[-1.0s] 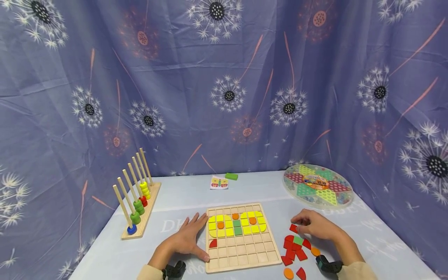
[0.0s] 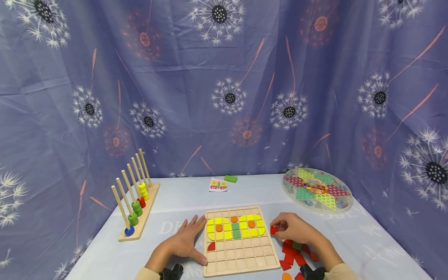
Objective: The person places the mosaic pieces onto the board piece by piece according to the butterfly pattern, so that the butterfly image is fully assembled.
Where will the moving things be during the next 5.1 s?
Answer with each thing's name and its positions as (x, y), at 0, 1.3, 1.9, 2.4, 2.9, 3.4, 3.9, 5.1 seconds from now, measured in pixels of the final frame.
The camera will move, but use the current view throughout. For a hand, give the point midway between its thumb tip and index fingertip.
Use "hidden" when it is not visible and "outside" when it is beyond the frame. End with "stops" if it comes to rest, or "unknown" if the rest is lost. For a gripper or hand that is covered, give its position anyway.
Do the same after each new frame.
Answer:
red square tile: (274, 230) (220, 245) stops
red square tile: (286, 249) (286, 249) (286, 249) (286, 249) (285, 249) (284, 239) (281, 239) (243, 238)
right hand: (274, 234) (218, 249) (228, 244) (269, 240) (281, 244) (285, 244) (282, 244) (242, 243)

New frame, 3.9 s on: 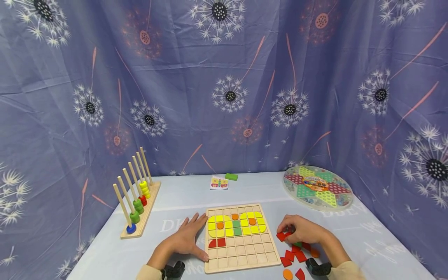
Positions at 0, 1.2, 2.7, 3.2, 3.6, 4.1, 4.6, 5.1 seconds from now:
red square tile: (281, 236) (244, 236) (230, 241) stops
green square tile: (298, 244) (298, 244) (298, 244) (297, 240) (296, 236) (289, 230) (265, 234) (245, 236)
right hand: (283, 241) (243, 240) (276, 234) (295, 237) (297, 238) (291, 234) (265, 237) (245, 240)

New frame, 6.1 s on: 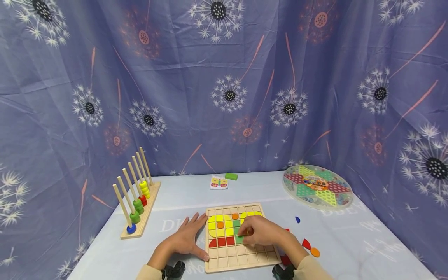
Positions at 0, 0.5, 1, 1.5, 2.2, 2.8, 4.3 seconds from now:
red square tile: (290, 255) (290, 255) (289, 254) (288, 242) (284, 224) (285, 222) (280, 222)
red quarter-circle tile: (286, 261) (286, 261) (285, 261) (285, 256) (283, 252) stops
orange round piece: (288, 274) (288, 274) hidden hidden hidden (301, 232) hidden
right hand: (241, 242) (273, 251) (287, 263) (296, 267) (285, 238) (311, 231) (277, 225)

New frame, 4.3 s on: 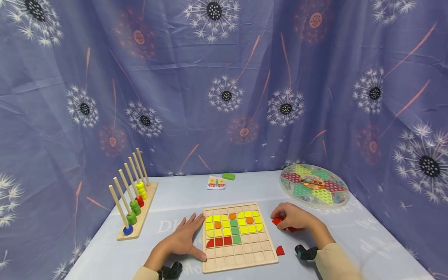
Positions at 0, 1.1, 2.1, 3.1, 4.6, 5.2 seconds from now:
red square tile: (277, 222) (247, 230) (246, 238) stops
red square tile: hidden hidden hidden (291, 228) (254, 237) (254, 237)
right hand: (275, 225) (247, 236) (266, 214) (292, 232) (253, 241) (275, 244)

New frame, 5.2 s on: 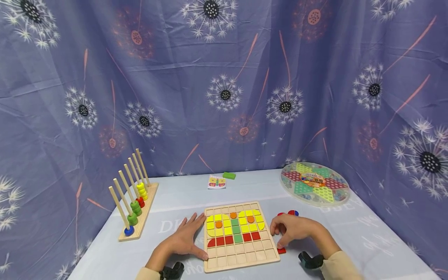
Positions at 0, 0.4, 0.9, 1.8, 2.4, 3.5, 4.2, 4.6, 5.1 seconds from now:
red quarter-circle tile: (281, 250) (278, 244) (282, 235) (266, 231) (264, 234) stops
right hand: (276, 243) (280, 246) (283, 235) (267, 237) (264, 234) (294, 217) (295, 225) (295, 227) (298, 229)

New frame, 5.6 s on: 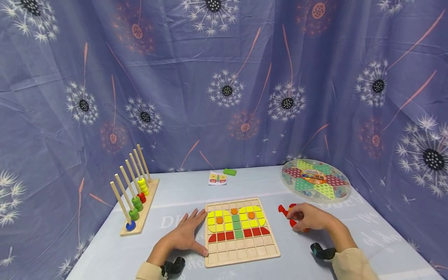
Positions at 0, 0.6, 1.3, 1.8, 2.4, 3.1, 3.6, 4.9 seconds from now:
red quarter-circle tile: (293, 223) (285, 221) (247, 230) (220, 244) (213, 248) stops
right hand: (292, 226) (285, 225) (246, 234) (218, 249) (211, 254) (216, 244) (265, 211) (291, 216)

